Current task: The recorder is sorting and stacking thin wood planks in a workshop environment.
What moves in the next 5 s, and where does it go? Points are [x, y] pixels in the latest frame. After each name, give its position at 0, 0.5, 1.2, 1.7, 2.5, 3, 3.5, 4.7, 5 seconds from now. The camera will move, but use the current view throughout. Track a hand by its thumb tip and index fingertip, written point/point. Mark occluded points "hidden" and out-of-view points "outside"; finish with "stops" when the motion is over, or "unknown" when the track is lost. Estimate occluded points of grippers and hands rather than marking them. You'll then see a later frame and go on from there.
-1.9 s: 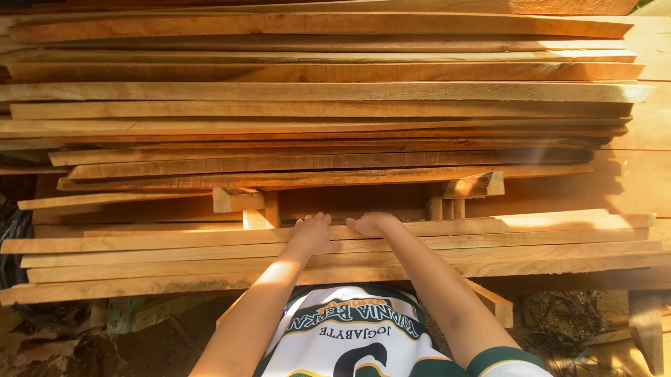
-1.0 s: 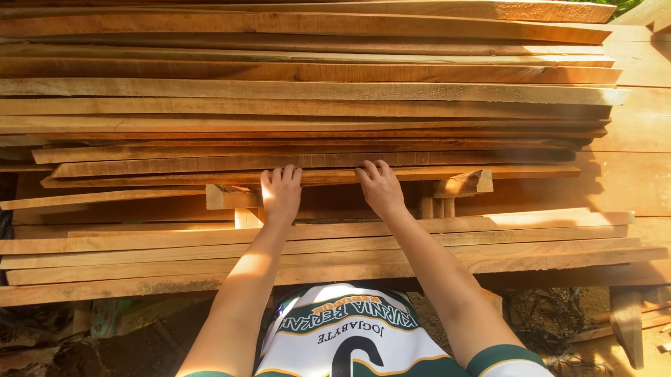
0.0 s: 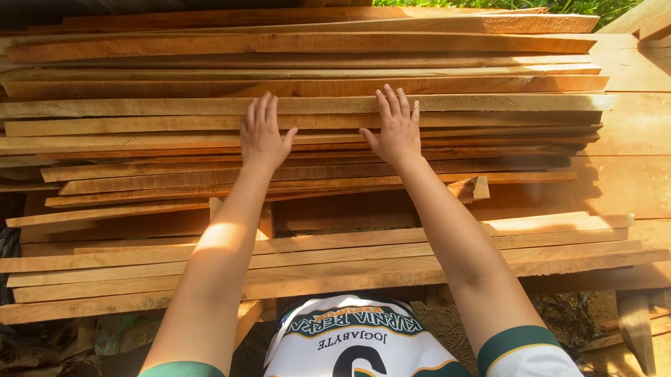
pale plank with a dark bark patch: [309, 105] [320, 101] [319, 111] [346, 160] [325, 281] [325, 288] [320, 293] [324, 286] [321, 292]
left hand: [293, 128]/[276, 100] [282, 124]/[269, 99] [274, 128]/[268, 104] [309, 167]/[302, 145] [324, 281]/[322, 260] [329, 294]/[324, 269] [334, 299]/[324, 271] [330, 293]/[324, 268] [330, 293]/[325, 271]
right hand: [363, 131]/[380, 92] [369, 125]/[378, 94] [371, 130]/[375, 107] [382, 164]/[393, 134] [353, 279]/[359, 258] [353, 288]/[360, 270] [352, 282]/[358, 270] [353, 285]/[359, 267] [349, 290]/[353, 271]

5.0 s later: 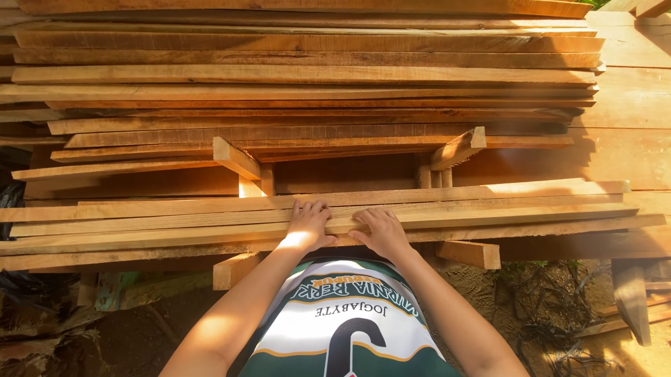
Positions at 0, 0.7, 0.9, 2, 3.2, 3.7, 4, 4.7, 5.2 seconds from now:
left hand: [333, 241]/[328, 221] [335, 240]/[331, 215] [335, 240]/[332, 215] [341, 243]/[336, 189] [344, 250]/[332, 191] [345, 249]/[334, 191] [343, 248]/[334, 190] [337, 257]/[335, 220] [337, 250]/[337, 218]
right hand: [352, 236]/[355, 218] [354, 232]/[355, 214] [355, 233]/[357, 217] [356, 233]/[359, 219] [357, 237]/[359, 223] [356, 233]/[359, 224] [353, 229]/[352, 216] [352, 250]/[352, 217] [341, 227]/[349, 202]

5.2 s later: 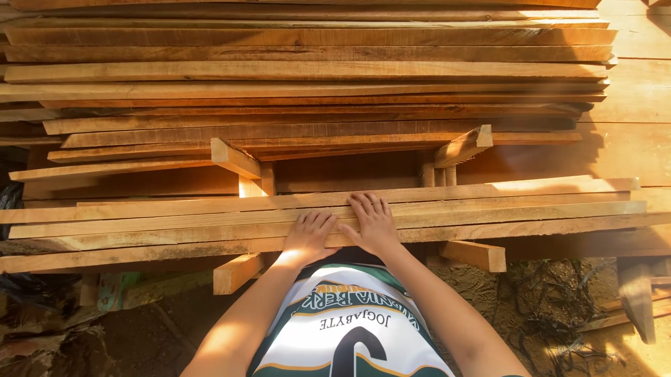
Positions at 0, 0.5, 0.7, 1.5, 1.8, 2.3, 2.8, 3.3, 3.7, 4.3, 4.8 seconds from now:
cream-colored tapered plank: [309, 24] [309, 24] [309, 24] [309, 24] [309, 24] [309, 24] [309, 24] [301, 27] [304, 36] [316, 73] [340, 194]
golden saw-marked plank: [306, 70] [306, 70] [306, 70] [306, 70] [306, 70] [285, 69] [294, 77] stops
brown wooden plank: [309, 52] [309, 52] [309, 52] [309, 52] [309, 52] [295, 55] stops
left hand: [335, 249]/[336, 217] [333, 249]/[332, 218] [337, 247]/[329, 221] [308, 50]/[281, 20] [301, 57]/[277, 27] [298, 45]/[282, 62] [287, 41]/[262, 12] [287, 51]/[267, 30] [290, 48]/[274, 29] [311, 92]/[291, 63] [338, 209]/[326, 190]
right hand: [340, 226]/[348, 200] [341, 196]/[360, 197] [340, 196]/[357, 195] [341, 67]/[349, 52] [339, 38]/[358, 15] [347, 52]/[362, 45] [351, 35]/outside [348, 43]/[370, 9] [349, 49]/[366, 24] [349, 95]/[361, 56] [355, 206]/[357, 184]

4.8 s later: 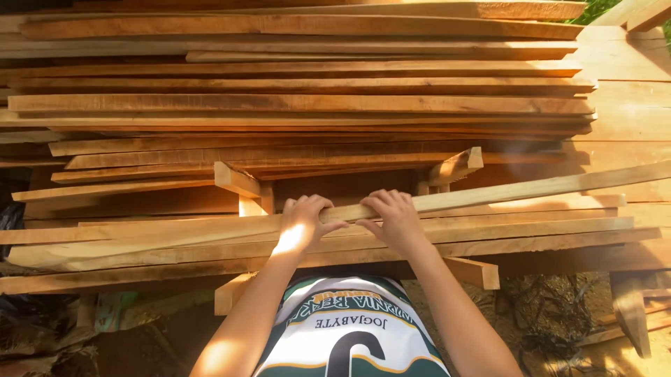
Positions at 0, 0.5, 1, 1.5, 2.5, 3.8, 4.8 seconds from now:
pale plank with a dark bark patch: [325, 243] [325, 243] [325, 243] [325, 243] [325, 243] [329, 229] [330, 228]
cream-colored tapered plank: [346, 214] [322, 228] [326, 230] [323, 230] [330, 241] [334, 244] [330, 257]
left hand: [343, 228]/[332, 210] [337, 247]/[327, 222] [333, 249]/[327, 223] [335, 248]/[327, 223] [329, 253]/[324, 239] [319, 253]/[320, 222] [327, 265]/[323, 254]
right hand: [360, 225]/[362, 204] [352, 234]/[354, 221] [351, 239]/[359, 224] [346, 234]/[350, 221] [348, 250]/[350, 233] [364, 253]/[358, 221] [357, 255]/[359, 242]

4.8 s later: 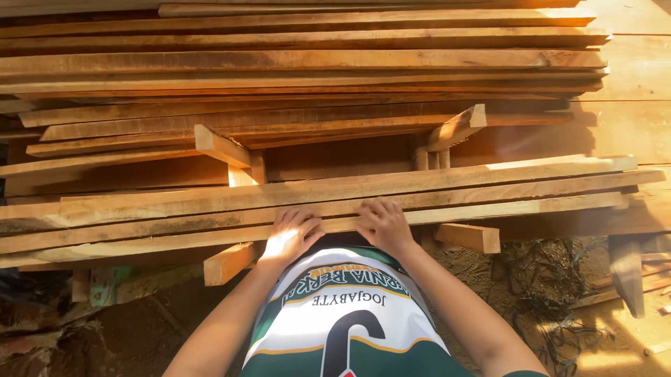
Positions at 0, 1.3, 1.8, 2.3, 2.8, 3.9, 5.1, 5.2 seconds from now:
pale plank with a dark bark patch: [320, 192] [320, 192] [320, 192] [322, 196] [326, 195] [321, 185] [317, 165] [317, 165]
left hand: [322, 234]/[318, 223] [324, 240]/[320, 224] [326, 229]/[323, 208] [332, 237]/[326, 210] [328, 234]/[325, 209] [335, 231]/[324, 206] [332, 224]/[328, 204] [332, 226]/[328, 206]
right hand: [353, 224]/[355, 209] [356, 233]/[357, 220] [363, 219]/[366, 203] [362, 218]/[358, 187] [355, 220]/[363, 201] [347, 189]/[354, 172] [355, 222]/[358, 203] [354, 223]/[356, 204]

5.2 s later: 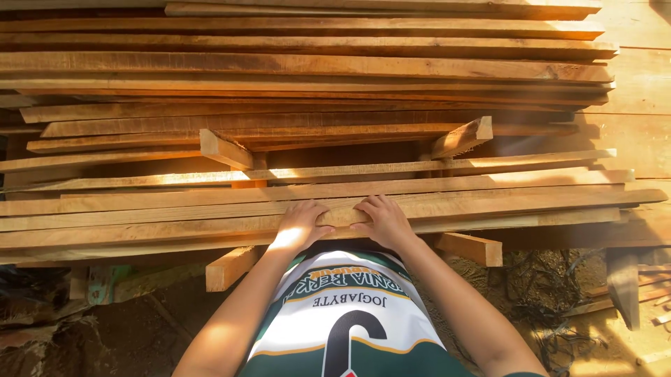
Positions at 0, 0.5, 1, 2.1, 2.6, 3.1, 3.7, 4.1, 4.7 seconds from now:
pale plank with a dark bark patch: [320, 172] [320, 172] [320, 172] [320, 172] [318, 168] [325, 198] [327, 201] [322, 203] [320, 201]
left hand: [331, 231]/[328, 211] [328, 233]/[322, 211] [329, 233]/[323, 208] [328, 236]/[325, 206] [327, 242]/[321, 212] [326, 213]/[312, 191] [332, 223]/[316, 195] stops
right hand: [354, 229]/[356, 209] [351, 226]/[357, 211] [350, 226]/[354, 211] [342, 199]/[349, 184] [330, 164]/[349, 169] [340, 208]/[353, 194] [339, 212]/[347, 195] [337, 210]/[348, 196] [343, 213]/[350, 197]

